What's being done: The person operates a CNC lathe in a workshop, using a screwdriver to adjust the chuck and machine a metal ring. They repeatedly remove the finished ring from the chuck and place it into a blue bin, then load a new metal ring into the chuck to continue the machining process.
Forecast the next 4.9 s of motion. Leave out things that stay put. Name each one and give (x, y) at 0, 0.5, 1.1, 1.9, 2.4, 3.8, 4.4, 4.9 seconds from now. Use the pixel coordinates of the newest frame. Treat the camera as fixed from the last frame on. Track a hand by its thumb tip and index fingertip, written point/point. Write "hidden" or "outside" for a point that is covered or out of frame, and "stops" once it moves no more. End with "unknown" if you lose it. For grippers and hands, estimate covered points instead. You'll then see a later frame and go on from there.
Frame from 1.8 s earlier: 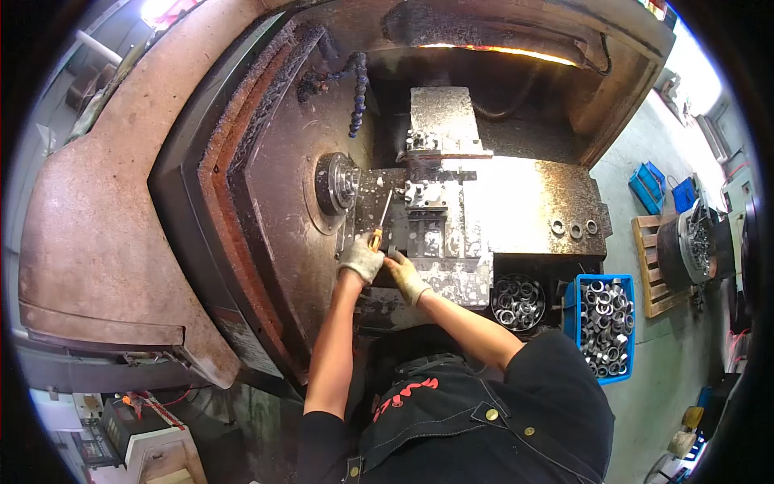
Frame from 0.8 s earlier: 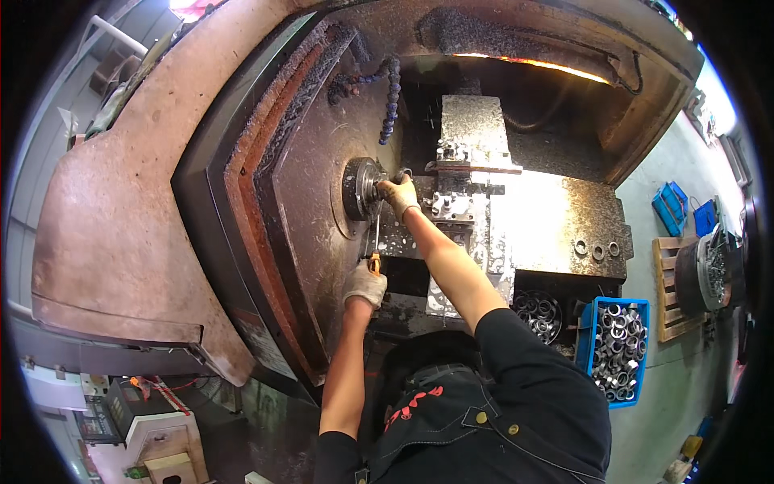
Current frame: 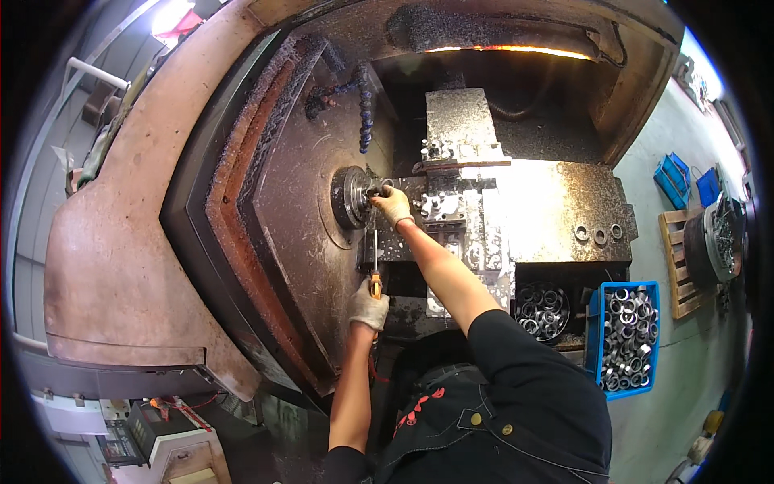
orange-handled screwdriver: (375, 273) (375, 292) (368, 258) (369, 244) (367, 256) (238, 409) (219, 403) (222, 388)
metal ring: (387, 186) (383, 191) (387, 198) (390, 201) (370, 200) (371, 191) (369, 198) (363, 202)
left hand: (381, 295)/(375, 284) (383, 308)/(376, 297) (374, 279)/(367, 275) (372, 266)/(367, 264) (372, 276)/(367, 273) (253, 419)/(234, 406) (231, 403)/(206, 388) (233, 392)/(205, 379)
right hand: (372, 199)/(375, 194) (371, 197)/(377, 197) (380, 202)/(379, 206) (378, 203)/(378, 204) (372, 200)/(373, 199) (373, 188)/(375, 187) (372, 200)/(375, 190) (367, 257)/(364, 246)

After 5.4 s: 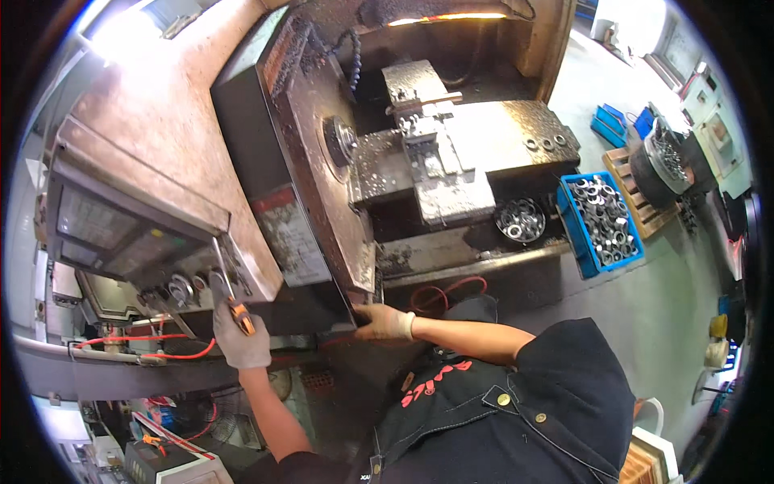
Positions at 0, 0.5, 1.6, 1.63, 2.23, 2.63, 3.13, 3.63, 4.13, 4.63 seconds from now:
orange-handled screwdriver: (236, 305) (389, 363) (537, 352) (537, 354) (493, 423) (472, 459) (465, 481) outside (537, 471) (573, 462)
dark sliding lathe door with stained label: (269, 181) (323, 197) (505, 213) (505, 213) (505, 213) (505, 213) (505, 213) hidden hidden hidden
machined metal ring: hidden hidden (596, 354) (593, 359) (531, 455) (480, 482) outside hidden hidden hidden
left hand: (247, 317)/(233, 301) (399, 372)/(391, 344) (520, 354)/(534, 352) (520, 356)/(534, 353) (480, 416)/(489, 416) (465, 451)/(471, 452) (459, 474)/(468, 482) (483, 475)/outside (525, 468)/(527, 469) (584, 462)/(575, 470)
right hand: (360, 336)/(343, 312) (424, 324)/(409, 305) (611, 351)/(604, 349) (607, 357)/(600, 356) (534, 465)/(536, 457) outside/(484, 479) outside outside outside outside

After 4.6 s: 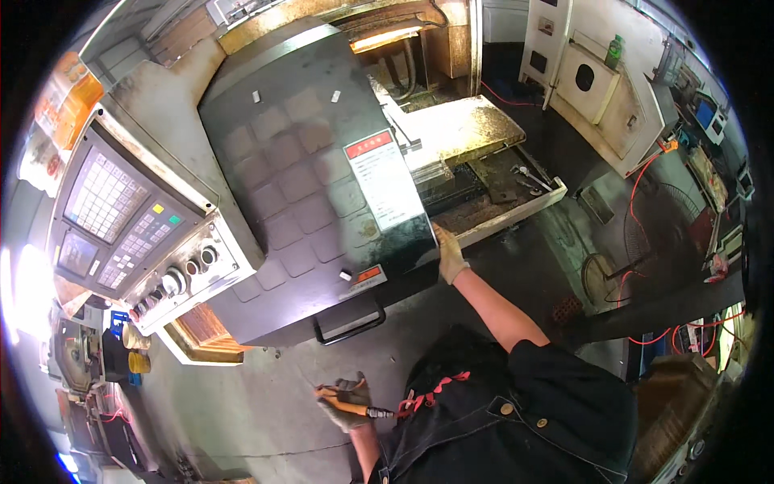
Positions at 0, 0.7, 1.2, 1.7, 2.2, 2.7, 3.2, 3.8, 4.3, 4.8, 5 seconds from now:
orange-handled screwdriver: (335, 401) (389, 307) (363, 193) (349, 205) (343, 145) (342, 166) (341, 197) (326, 180) (329, 191) (362, 220) (372, 263)
gray sliding lathe door with white label: (308, 194) (269, 204) (231, 162) stops
machined metal ring: hidden hidden (411, 223) (366, 173) (375, 186) (401, 162) (333, 142) (334, 151) (331, 146) stops
left hand: (319, 402)/(324, 388) (409, 331)/(387, 308) (375, 212)/(361, 205) (365, 219)/(350, 213) (345, 160)/(338, 163) (349, 181)/(338, 178) (352, 212)/(341, 209) (330, 194)/(320, 195) (336, 206)/(327, 209) (371, 235)/(358, 223) (385, 270)/(370, 261)
right hand: (436, 223)/(423, 224) (369, 258)/(360, 262) (414, 234)/(408, 236) (364, 191)/(358, 195) (375, 213)/(371, 216) (402, 190)/(396, 195) (320, 150)/(328, 152) (326, 160)/(326, 164) (323, 161)/(322, 161) (321, 161)/(319, 149) (323, 163)/(320, 150)

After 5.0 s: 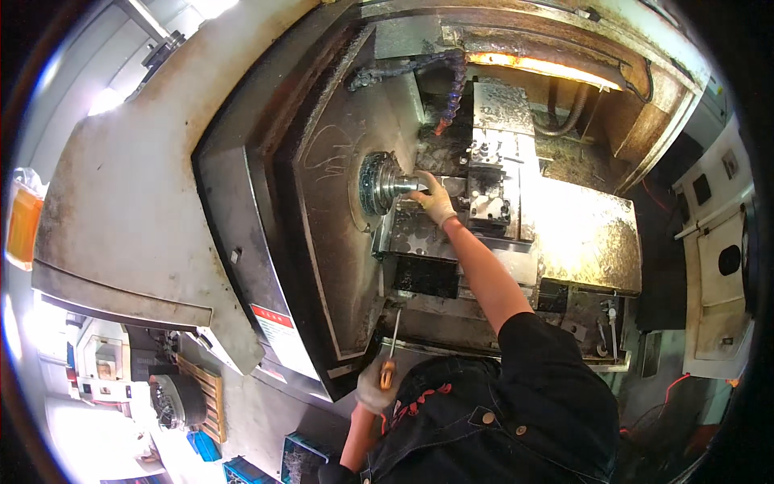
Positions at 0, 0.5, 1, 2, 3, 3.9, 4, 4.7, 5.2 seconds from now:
orange-handled screwdriver: (389, 361) (257, 417) (222, 363) (228, 364) (435, 356) (360, 452) (362, 451) (322, 472) outside
gray sliding lathe door with white label: (242, 248) (242, 248) (242, 248) (256, 257) (295, 249) (460, 206) (480, 183) (480, 183) hidden
shiny metal ring: hidden hidden hidden hidden hidden (515, 436) (528, 416) (367, 448) (296, 446)
left hand: (395, 376)/(389, 357) (265, 412)/(256, 398) (223, 371)/(215, 351) (231, 383)/(222, 358) (429, 388)/(422, 373) (372, 468)/(363, 460) (373, 466)/(365, 458) (337, 482)/(328, 478) outside
right hand: (411, 193)/(417, 172) (411, 186)/(419, 177) (418, 187)/(425, 171) (363, 377)/(349, 360) (365, 415)/(398, 379) (519, 422)/(520, 413) (536, 399)/(530, 400) (353, 371)/(356, 369) (288, 448)/(293, 445)

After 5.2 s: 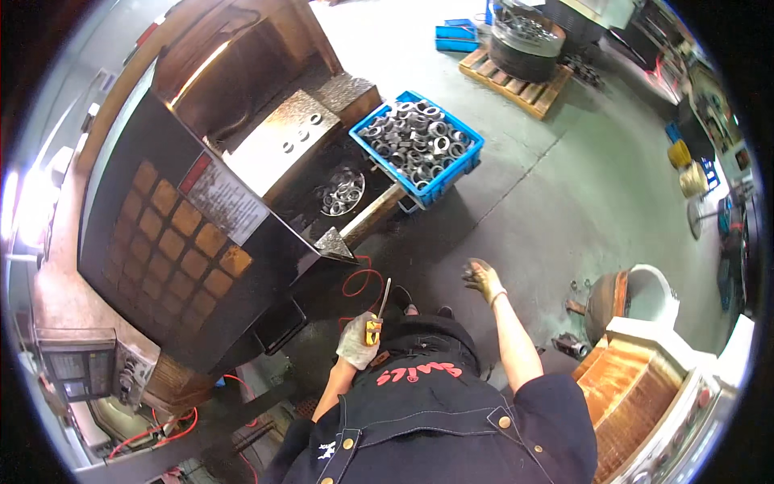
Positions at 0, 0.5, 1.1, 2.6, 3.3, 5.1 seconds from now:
orange-handled screwdriver: (377, 319) (350, 298) (353, 308) (401, 275) (331, 336) (305, 375)
dark sliding lathe door with stained label: (181, 248) (181, 248) (181, 248) (181, 248) (188, 239) (148, 287)
shiny metal ring: (469, 273) (377, 215) (363, 187) hidden hidden hidden
left hand: (376, 333)/(376, 321) (347, 305)/(344, 294) (361, 320)/(352, 312) (412, 292)/(398, 274) (345, 343)/(327, 332) (321, 376)/(305, 369)
right hand: (473, 263)/(469, 261) (370, 224)/(373, 212) (363, 194)/(364, 178) (373, 161)/(366, 173) (319, 219)/(312, 228) (242, 301)/(243, 310)

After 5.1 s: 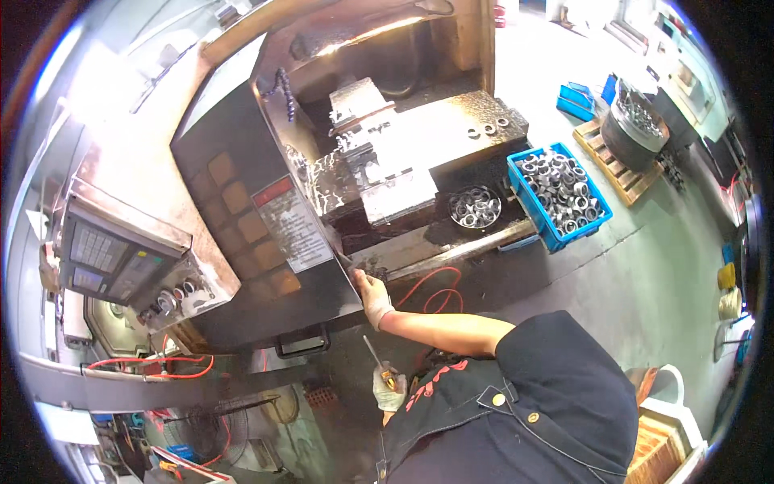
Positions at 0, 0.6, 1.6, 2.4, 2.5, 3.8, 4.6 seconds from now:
orange-handled screwdriver: (383, 369) (360, 306) (330, 191) (318, 208) (317, 207) (327, 208) (315, 203)
dark sliding lathe door with stained label: (248, 212) (193, 171) stops
dull metal ring: hidden (380, 256) (358, 194) (316, 153) (316, 152) (323, 165) (310, 171)
left hand: (400, 375)/(387, 363) (380, 322)/(367, 310) (342, 206)/(336, 204) (327, 222)/(319, 221) (326, 221)/(318, 221) (334, 222)/(328, 221) (320, 217)/(311, 215)
right hand: (353, 271)/(347, 281) (379, 252)/(373, 262) (354, 199)/(351, 204) (306, 172)/(311, 160) (307, 170)/(311, 160) (315, 164)/(313, 171) (309, 168)/(308, 171)

